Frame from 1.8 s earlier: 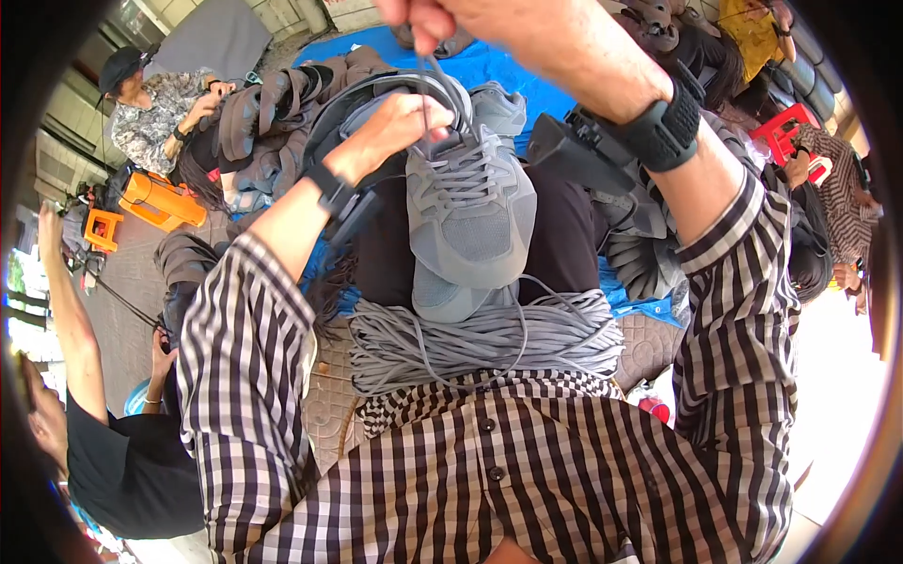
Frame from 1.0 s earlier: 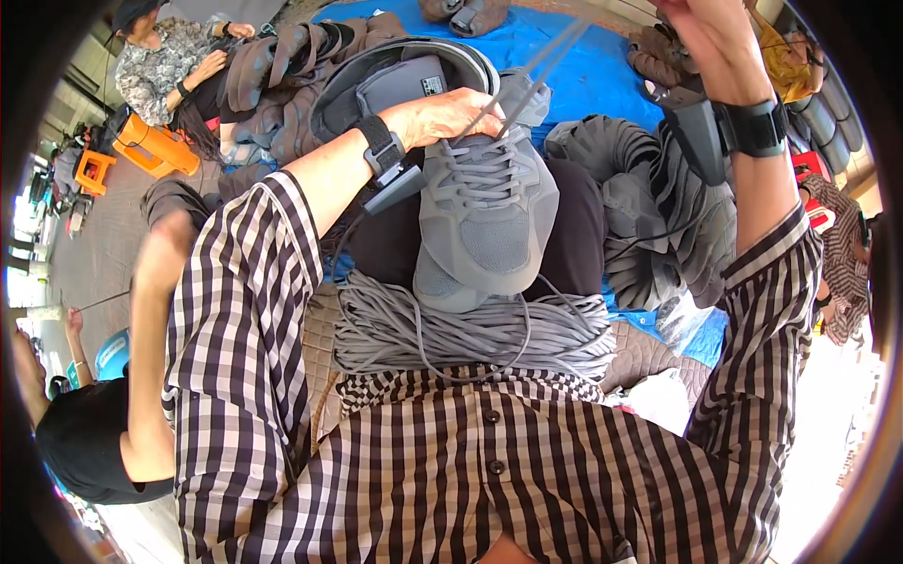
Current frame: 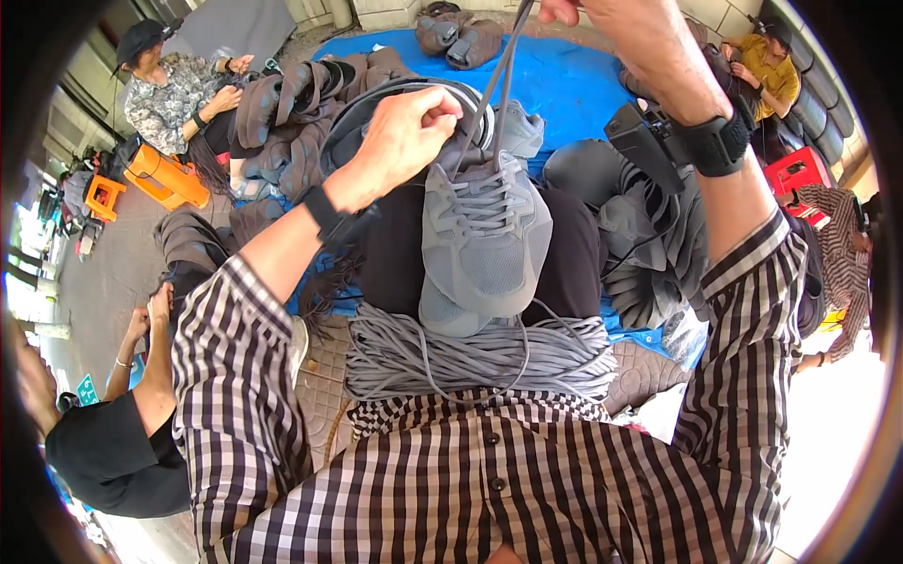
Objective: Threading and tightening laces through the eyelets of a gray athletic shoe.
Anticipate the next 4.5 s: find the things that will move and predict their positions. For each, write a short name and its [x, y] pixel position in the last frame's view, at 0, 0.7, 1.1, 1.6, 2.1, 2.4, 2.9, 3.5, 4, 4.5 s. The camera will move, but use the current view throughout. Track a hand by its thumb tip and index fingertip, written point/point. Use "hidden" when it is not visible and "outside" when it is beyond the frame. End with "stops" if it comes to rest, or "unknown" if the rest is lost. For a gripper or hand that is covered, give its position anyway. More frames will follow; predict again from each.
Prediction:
gray shoelace: [477, 155] [481, 151] [488, 149] [478, 179] [472, 168] [467, 157] [474, 156] [477, 161] [480, 153] [481, 173]
left hand: [450, 124]/[452, 118] [470, 111]/[475, 101] [469, 132]/[468, 117] [466, 161]/[477, 166] [472, 159]/[465, 152] [466, 150]/[464, 145] [465, 141]/[467, 133] [468, 142]/[475, 127] [475, 150]/[475, 146] [419, 153]/[424, 136]
right hand: outside outside [572, 66]/[556, 73] [463, 252]/[446, 235] [491, 153]/[483, 131] [472, 148]/[470, 138] [485, 140]/[479, 133] [485, 146]/[477, 136] [494, 109]/[491, 97] [544, 140]/[536, 129]

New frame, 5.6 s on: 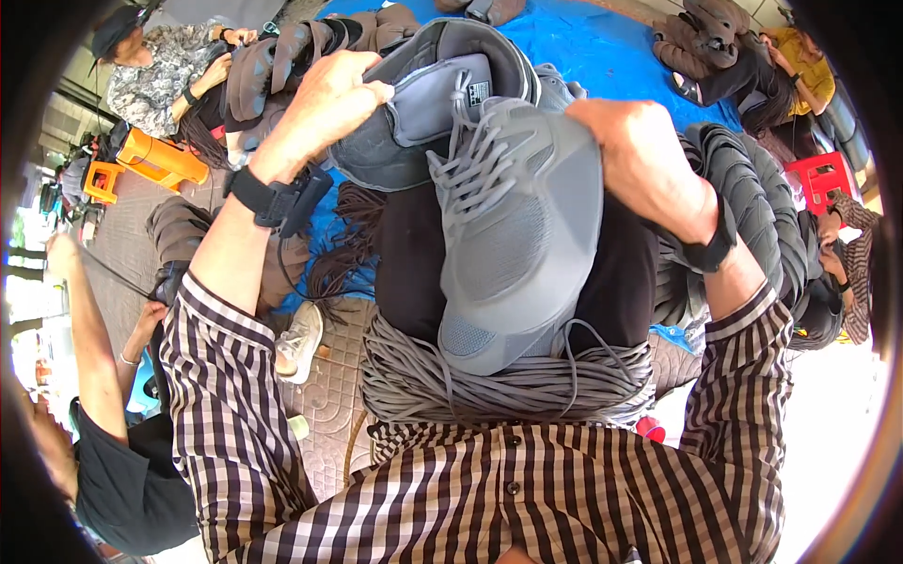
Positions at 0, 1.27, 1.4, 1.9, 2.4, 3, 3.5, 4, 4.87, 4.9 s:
gray laced shoe upper: [519, 211] [528, 207] [536, 212] [452, 195] hidden hidden hidden hidden hidden hidden
gray shoelace: [473, 148] [481, 143] [485, 166] hidden hidden hidden hidden hidden hidden hidden
stack of nested gray shoe uppers: [427, 102] [427, 96] [448, 106] [417, 151] [401, 118] [408, 145] stops
gray unlaced shoe upper: [483, 350] [483, 350] [483, 350] [483, 350] [530, 260] [521, 273] [529, 281] stops
left hand: [382, 84]/[375, 65] [374, 86]/[374, 68] [389, 96]/[387, 76] [450, 124]/[431, 84] [340, 95]/[356, 61] [459, 238]/[450, 225] [469, 205]/[482, 180] [507, 194]/[513, 175] [508, 210]/[518, 174] [503, 212]/[511, 177]
right hand: [591, 137]/[587, 130] [552, 160]/[546, 132] [589, 142]/[593, 128] [517, 108]/[520, 106] [568, 192]/[568, 169] [526, 195]/[522, 179] [563, 184]/[554, 157] [573, 205]/[574, 190] [561, 199]/[573, 157] [580, 201]/[588, 164]

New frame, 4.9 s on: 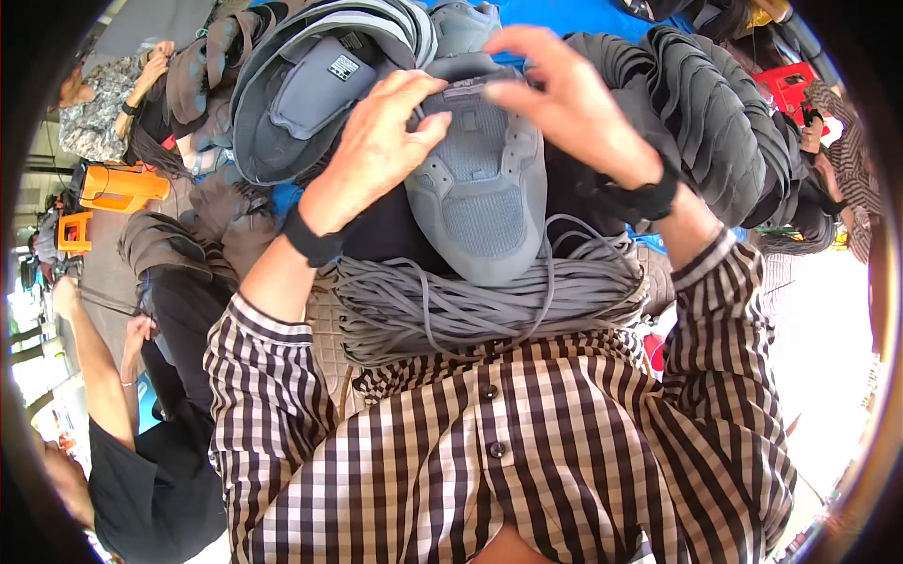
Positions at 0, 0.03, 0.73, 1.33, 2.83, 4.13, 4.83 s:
gray unlaced shoe upper: [477, 176] [476, 176] [452, 124] stops
gray shoelace: hidden hidden [510, 292] [407, 315] [690, 169] [559, 186] [577, 113]
left hand: [441, 120]/[443, 84] [436, 124]/[438, 88] [464, 329]/[470, 300] [139, 449]/[124, 427] [285, 233]/[283, 213] unknown
right hand: [491, 92]/[493, 51] [511, 89]/[511, 52] [541, 270]/[535, 260] [674, 175]/[677, 170] [676, 139]/[675, 134] [521, 160]/[508, 168] [561, 107]/[546, 98]

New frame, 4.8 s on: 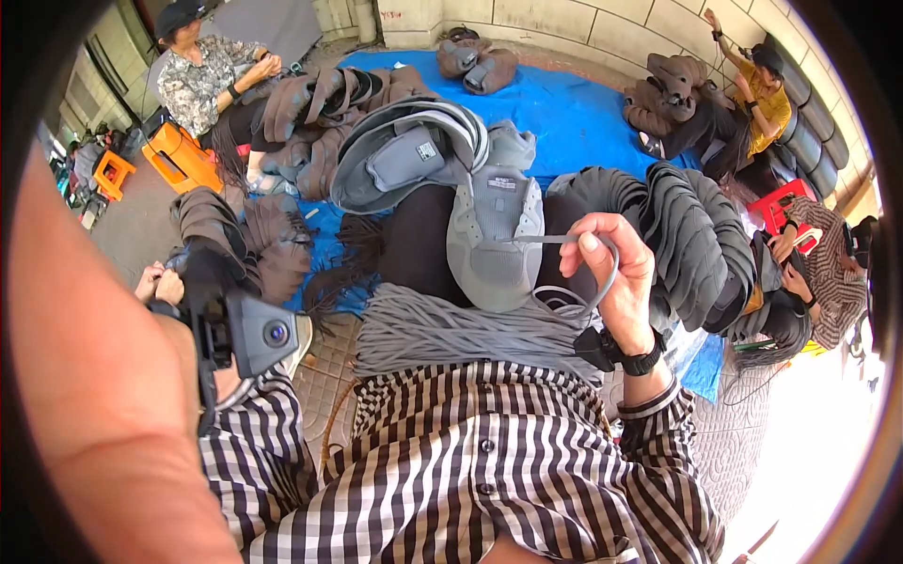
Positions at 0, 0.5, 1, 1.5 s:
gray shoelace: [593, 243] [574, 248] [548, 283] [547, 285]
right hand: [583, 237]/[574, 230] [578, 242]/[569, 238] [518, 278]/[515, 270] [521, 251]/[525, 249]

